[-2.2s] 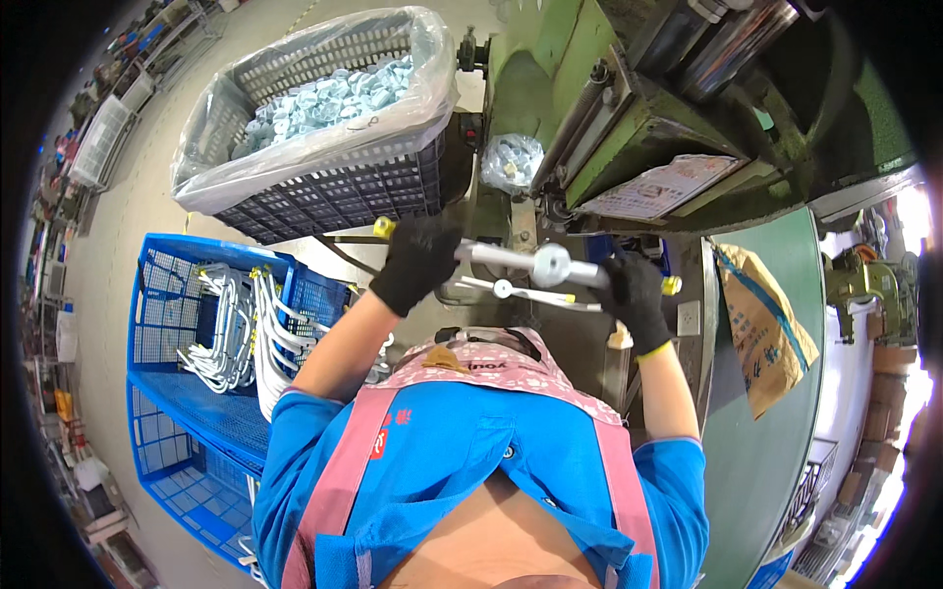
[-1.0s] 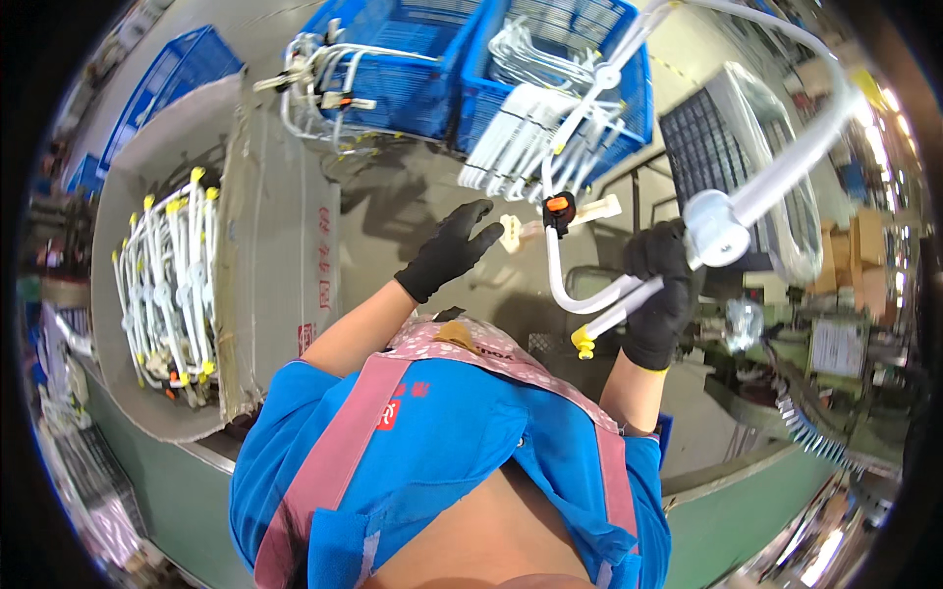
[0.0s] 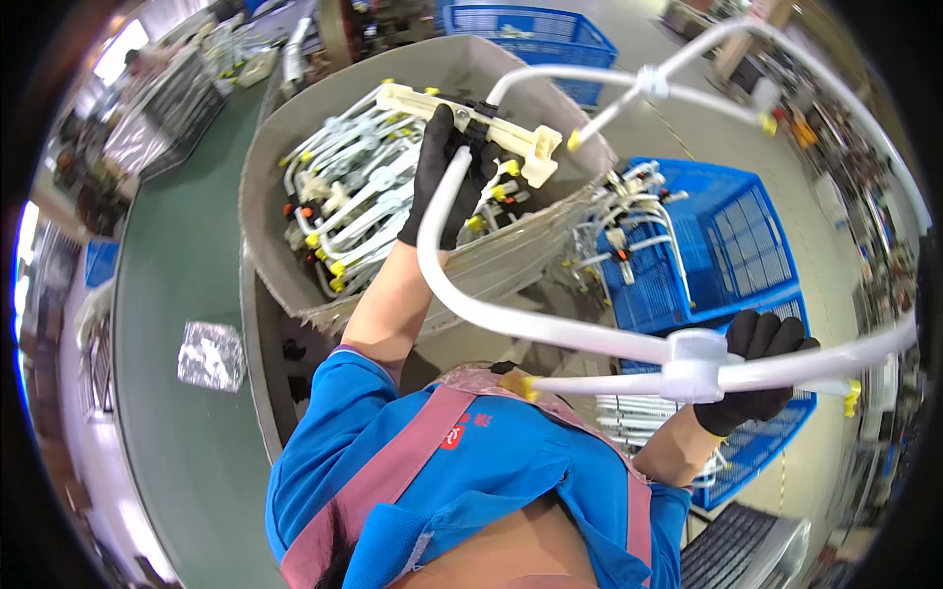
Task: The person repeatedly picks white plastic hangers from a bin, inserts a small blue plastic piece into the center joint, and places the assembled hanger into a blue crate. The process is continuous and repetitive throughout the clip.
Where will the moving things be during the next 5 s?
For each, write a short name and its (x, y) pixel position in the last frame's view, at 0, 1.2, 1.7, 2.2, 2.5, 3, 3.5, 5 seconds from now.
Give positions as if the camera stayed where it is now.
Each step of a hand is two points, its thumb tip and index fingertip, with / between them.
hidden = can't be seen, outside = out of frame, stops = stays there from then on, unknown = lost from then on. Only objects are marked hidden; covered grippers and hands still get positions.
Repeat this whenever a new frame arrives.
white folding tube frame with round hubs and yellow tips: (693, 364) outside (364, 14) (397, 210) (384, 226) (423, 143) stops
white U-shaped tube with black and orange latch: (620, 253) (620, 253) (620, 253) (620, 253) (620, 253) (620, 253) (620, 253) (626, 273)
left hand: (440, 115)/(478, 120) (303, 158)/(310, 139) (269, 208)/(281, 192) (303, 215)/(300, 219) (342, 231)/(333, 226) (340, 261)/(321, 246) (387, 236)/(377, 215) (634, 281)/(629, 276)
right hand: (784, 368)/(787, 358) outside outside (395, 216)/(405, 193) (384, 220)/(394, 203) (385, 242)/(390, 215) (580, 305)/(592, 292) (654, 427)/(656, 430)

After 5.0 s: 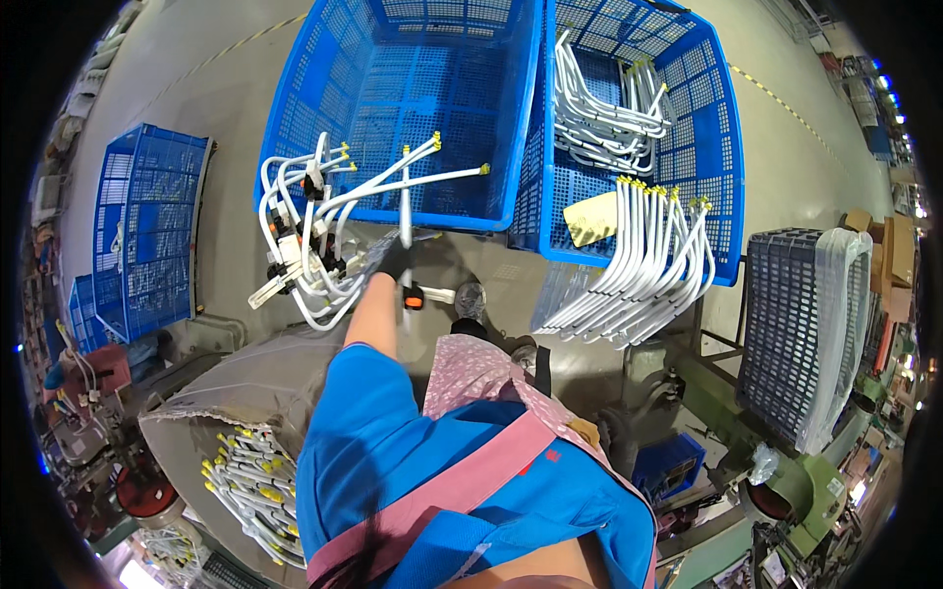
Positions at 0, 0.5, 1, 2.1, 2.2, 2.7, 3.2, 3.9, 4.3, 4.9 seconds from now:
white U-shaped tube with black and orange latch: (407, 258) (424, 307) (444, 424) (451, 438) (443, 433) (453, 458) (675, 521) (734, 475) (749, 410) (743, 420)
plain white U-shaped tube with yellow tips: (700, 258) (700, 258) (694, 319) (735, 390) (734, 423) (694, 546) outside (708, 561) (745, 512) (755, 497)
left hand: (420, 249)/(412, 248) (448, 278)/(449, 283) (488, 406)/(492, 398) (497, 433)/(488, 426) (487, 429)/(478, 419) (494, 468)/(502, 456) (665, 523)/(691, 513) (731, 496)/(734, 493) (803, 436)/(804, 438) (805, 375)/(803, 368)
right hand: (599, 425)/(605, 413) (629, 390)/(628, 391) (659, 320)/(659, 324) (723, 373)/(709, 377) (723, 404)/(708, 405) (683, 510)/(689, 513) (676, 552)/(679, 557) (668, 535)/(671, 533) (695, 503)/(703, 498) (709, 504)/(709, 507)

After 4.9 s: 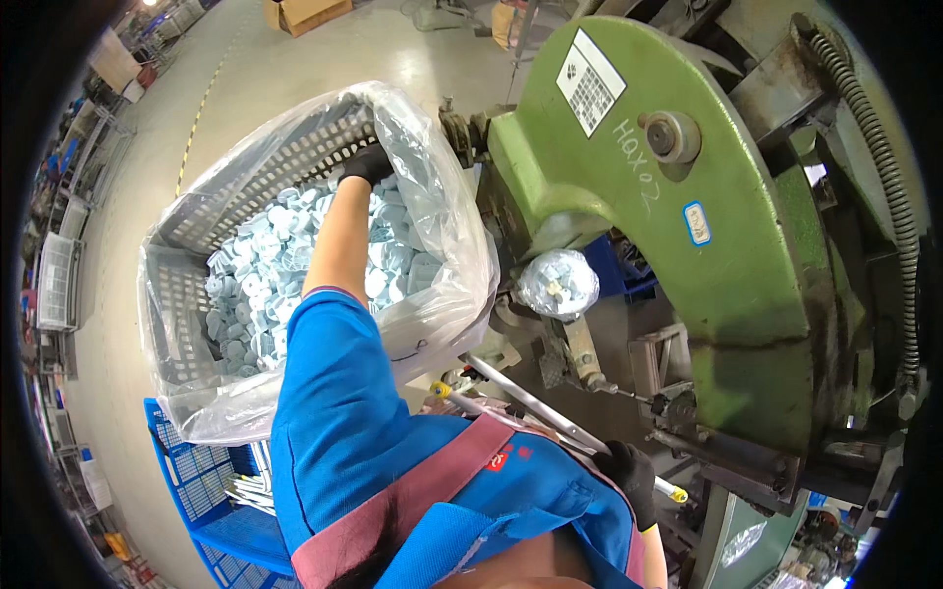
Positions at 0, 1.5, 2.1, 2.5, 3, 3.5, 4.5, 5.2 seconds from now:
white U-shaped tube with black and orange latch: (479, 365) (457, 377) (563, 409) (530, 425) (568, 432) (565, 429) (501, 432) (499, 429)
plain white U-shaped tube with yellow tips: (582, 446) (568, 442) (618, 429) (642, 422) (643, 426) (639, 428) (645, 375) (637, 361)
pale blue round plastic joint cap: hidden hidden (575, 463) (610, 437) (642, 412) (623, 389) (626, 409) (626, 409)
left hand: (402, 158)/(397, 156) (371, 265)/(371, 248) (563, 447)/(561, 426) (626, 475)/(630, 455) (624, 400)/(609, 375) (611, 382)/(596, 348) (502, 445)/(492, 433) (501, 443)/(490, 432)
right hand: (599, 457)/(606, 450) (587, 443)/(586, 439) (623, 429)/(616, 420) (652, 420)/(647, 415) (655, 421)/(649, 417) (648, 423)/(643, 419) (655, 368)/(642, 366) (643, 357)/(632, 354)

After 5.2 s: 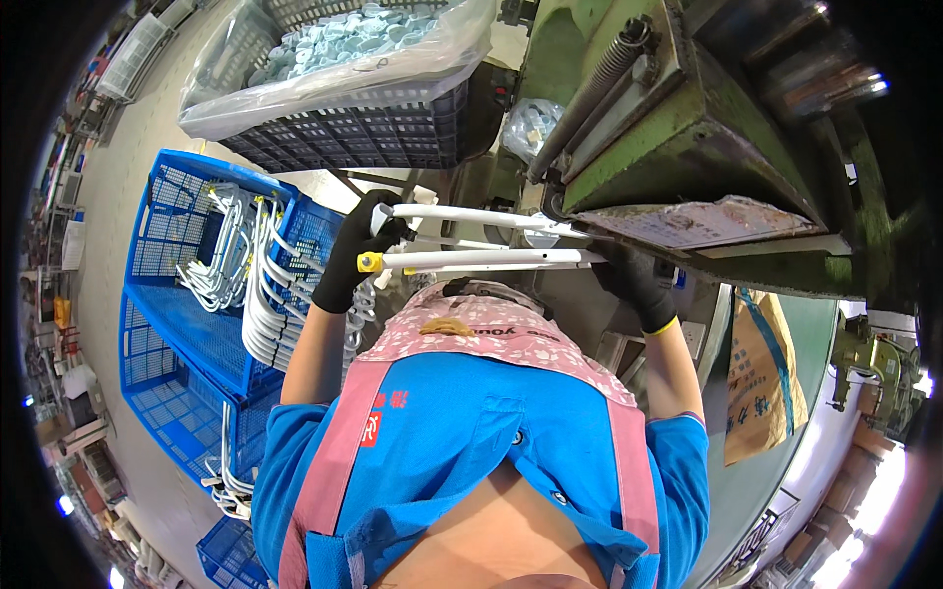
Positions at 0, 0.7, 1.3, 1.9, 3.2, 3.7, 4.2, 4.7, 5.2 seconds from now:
white U-shaped tube with black and orange latch: (410, 212) (417, 213) (417, 216) (416, 215) (420, 209) (419, 204) (477, 219) (485, 212) (487, 208)
plain white U-shaped tube with yellow tips: (589, 256) (594, 275) (582, 242) (574, 273) (573, 264) (574, 268) (582, 264) (600, 254) (590, 254)
pale blue round plastic joint cap: (380, 219) (390, 217) (387, 222) (388, 220) (515, 220) (541, 226) (538, 228) (552, 230) (551, 227)
left hand: (403, 227)/(400, 209) (406, 230)/(406, 206) (405, 232)/(404, 212) (406, 230)/(404, 209) (526, 243)/(523, 200) (547, 255)/(547, 212) (489, 227)/(498, 178) (461, 209)/(474, 190) (463, 208)/(484, 183)
right hand: (598, 259)/(587, 242) (597, 290)/(600, 265) (591, 268)/(588, 235) (572, 302)/(572, 259) (569, 271)/(589, 228) (568, 266)/(575, 246) (584, 267)/(598, 238) (591, 258)/(605, 237) (560, 252)/(575, 230)

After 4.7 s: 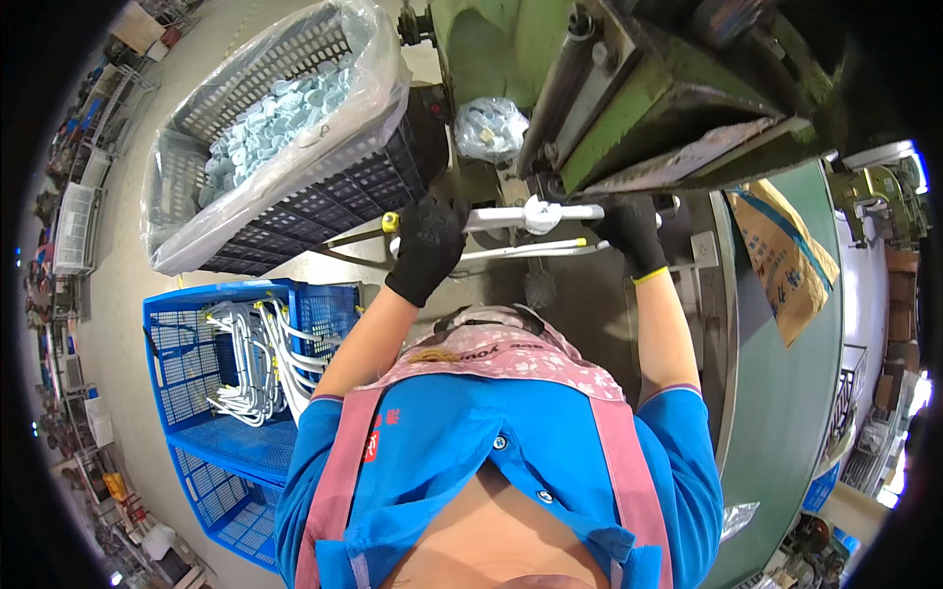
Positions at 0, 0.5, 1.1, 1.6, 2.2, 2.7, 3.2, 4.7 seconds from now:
white U-shaped tube with black and orange latch: (474, 224) (476, 219) (474, 221) (476, 219) (471, 231) (439, 291) (568, 322) (489, 294)
plain white U-shaped tube with yellow tips: (592, 214) (585, 218) (591, 213) (590, 214) (602, 225) (621, 266) (475, 304) (448, 295)
left hand: (453, 230)/(457, 209) (454, 229)/(462, 198) (453, 227)/(460, 203) (461, 220)/(463, 202) (457, 239)/(463, 204) (546, 283)/(542, 252) (407, 313)/(406, 283) (309, 105)/(311, 102)
right hand: (585, 221)/(589, 195) (559, 228)/(562, 203) (578, 219)/(587, 206) (585, 221)/(589, 208) (594, 228)/(600, 210) (581, 341)/(572, 318) (581, 324)/(571, 309) (569, 341)/(565, 322)

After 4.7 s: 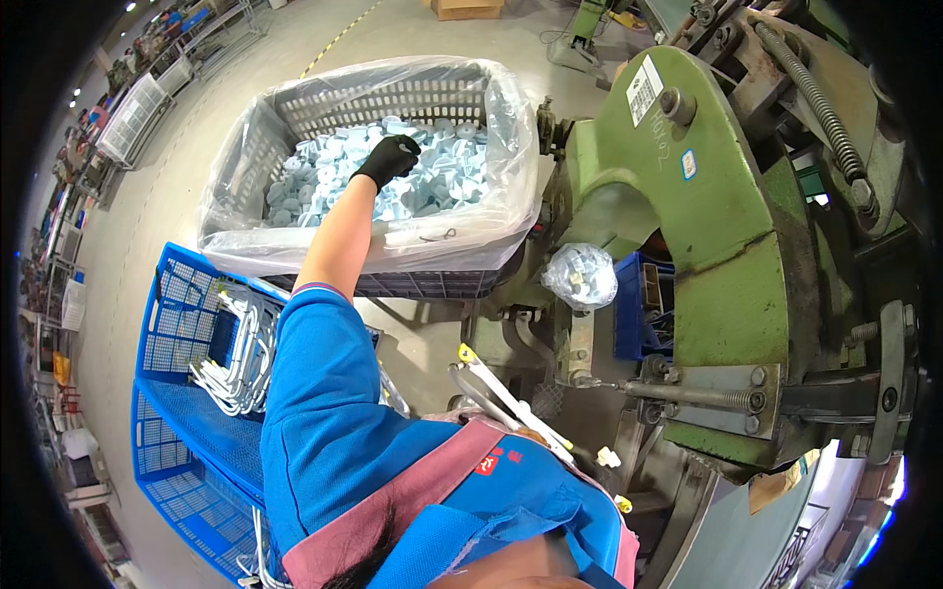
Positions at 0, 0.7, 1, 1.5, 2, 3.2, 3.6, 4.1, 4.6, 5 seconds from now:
white U-shaped tube with black and orange latch: (516, 409) (513, 414) (513, 409) (538, 411) (580, 417) (563, 373) (570, 375) (563, 370) (605, 363) (607, 369)
plain white U-shaped tube with yellow tips: (479, 398) (477, 404) (476, 401) (494, 420) (548, 427) (527, 396) (534, 391) (534, 381) (461, 353) (473, 358)
pale blue round plastic joint cap: hidden hidden hidden hidden hidden (582, 399) (577, 416) (568, 403) (554, 385) hidden
pale blue round plastic joint cap: hidden hidden hidden hidden hidden (581, 396) (577, 414) (568, 400) (553, 383) hidden
pale blue round plastic joint cap: hidden hidden hidden (572, 369) (599, 381) (602, 388) stops
pale blue round plastic joint cap: hidden hidden hidden (539, 358) hidden hidden hidden hidden (544, 407) (572, 395)
left hand: (417, 159)/(420, 157) (430, 182)/(423, 177) (428, 139)/(425, 131) (564, 371)/(562, 339) (593, 382)/(596, 361) (501, 390)/(502, 373) (507, 384)/(509, 374) (501, 375)/(503, 359) (533, 393)/(554, 373) (587, 412)/(575, 382)
right hand: (571, 472)/(574, 455) (569, 478)/(573, 463) (574, 471)/(575, 456) (583, 441)/(583, 427) (627, 433)/(625, 411) (633, 356)/(623, 353) (643, 364)/(642, 333) (631, 371)/(625, 339) (611, 385)/(612, 365) (606, 389)/(606, 368)

